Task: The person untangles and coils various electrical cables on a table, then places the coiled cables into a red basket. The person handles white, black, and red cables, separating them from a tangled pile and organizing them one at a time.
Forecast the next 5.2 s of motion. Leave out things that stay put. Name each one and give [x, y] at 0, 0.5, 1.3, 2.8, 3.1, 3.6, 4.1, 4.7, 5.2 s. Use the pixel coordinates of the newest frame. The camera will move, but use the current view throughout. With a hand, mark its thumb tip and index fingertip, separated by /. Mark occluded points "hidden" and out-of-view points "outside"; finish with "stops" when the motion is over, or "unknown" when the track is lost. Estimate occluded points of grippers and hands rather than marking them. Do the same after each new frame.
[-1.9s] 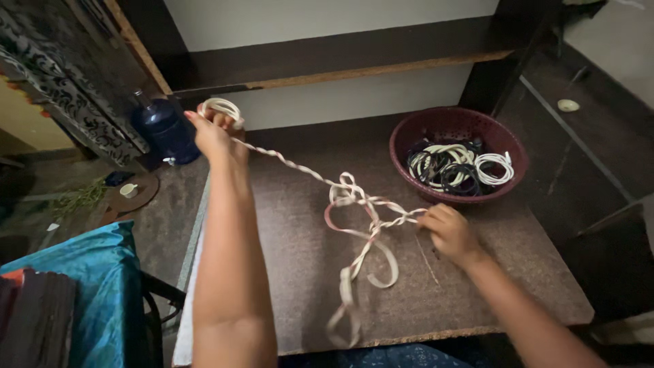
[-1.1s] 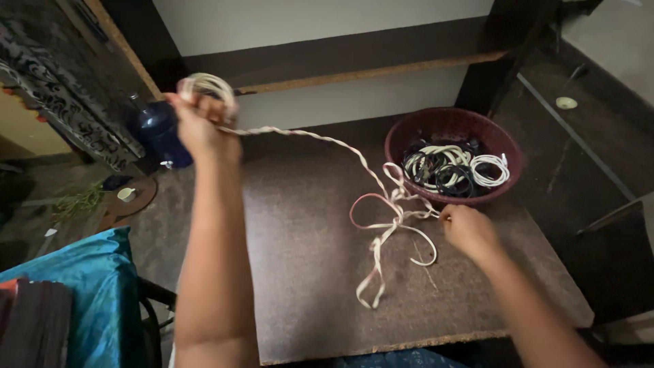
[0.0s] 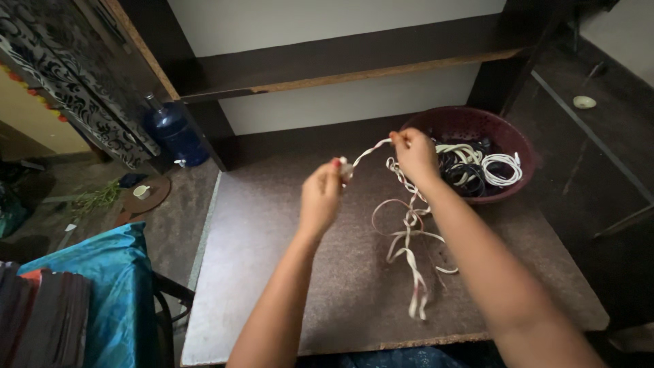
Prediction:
white and red twisted cable: [391, 164] [357, 183] [359, 184] [349, 200] [344, 194] [328, 201] [333, 192] [313, 232] [307, 240]
left hand: [334, 162]/[347, 178] [311, 160]/[336, 154] [305, 163]/[329, 170] [331, 182]/[349, 189] [324, 178]/[341, 190] [273, 160]/[294, 165] [190, 171]/[206, 167] [186, 172]/[202, 168] [191, 162]/[208, 155]
right hand: [391, 136]/[394, 142] [343, 202]/[332, 178] [376, 180]/[377, 182] [357, 188]/[358, 182] [335, 220]/[331, 212] [362, 216]/[361, 200] [414, 198]/[413, 198] [395, 216]/[384, 206] [328, 253]/[315, 254]

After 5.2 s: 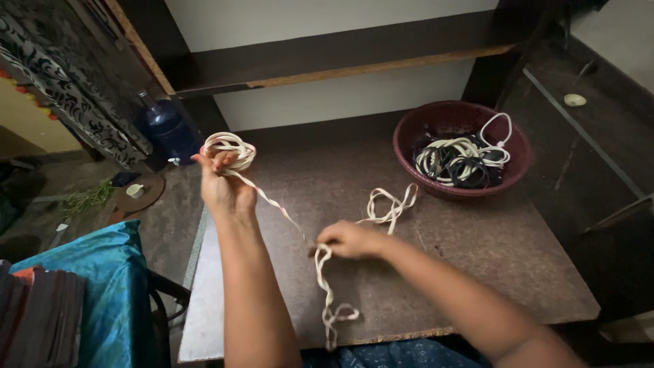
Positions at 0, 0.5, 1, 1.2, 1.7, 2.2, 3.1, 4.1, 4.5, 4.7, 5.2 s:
white and red twisted cable: [305, 235] [327, 147] [351, 163] [358, 163] [354, 200] [318, 179] [333, 187] [328, 198] [324, 195] [325, 200] [330, 177]
left hand: [188, 157]/[205, 150] [143, 203]/[160, 192] [120, 229]/[128, 226] [109, 218]/[124, 215] [103, 212]/[119, 198] [224, 142]/[238, 143] [293, 150]/[308, 163] [297, 164]/[322, 157] [280, 155]/[311, 143] [262, 151]/[292, 137] [159, 168]/[181, 144]
right hand: [326, 248]/[313, 249] [428, 106]/[425, 122] [573, 89]/[555, 101] [610, 93]/[589, 107] [570, 98]/[557, 114] [379, 138]/[378, 142] [346, 190]/[349, 200] [330, 213]/[335, 192] [332, 222]/[335, 206] [340, 221]/[343, 208] [404, 177]/[401, 180]

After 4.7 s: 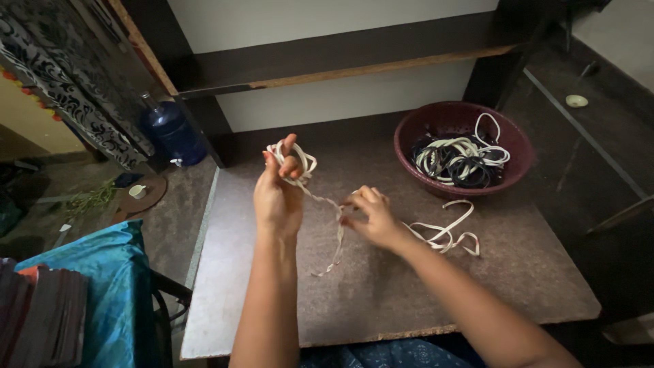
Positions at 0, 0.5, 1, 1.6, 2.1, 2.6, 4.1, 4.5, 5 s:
white and red twisted cable: [325, 200] [330, 178] [335, 215] [332, 210] [353, 189] [330, 194] [330, 204] [338, 185] [347, 185]
left hand: [262, 151]/[292, 137] [159, 168]/[181, 144] [143, 189]/[164, 163] [206, 156]/[236, 135] [340, 195]/[356, 203] [316, 182]/[335, 177] [309, 189]/[324, 194] [346, 187]/[358, 196] [347, 176]/[355, 165]
right hand: [340, 221]/[343, 208] [405, 177]/[402, 180] [422, 178]/[424, 178] [349, 221]/[348, 231] [370, 175]/[364, 186] [332, 224]/[335, 181] [362, 210]/[365, 213] [353, 201]/[350, 180] [348, 207]/[368, 176]

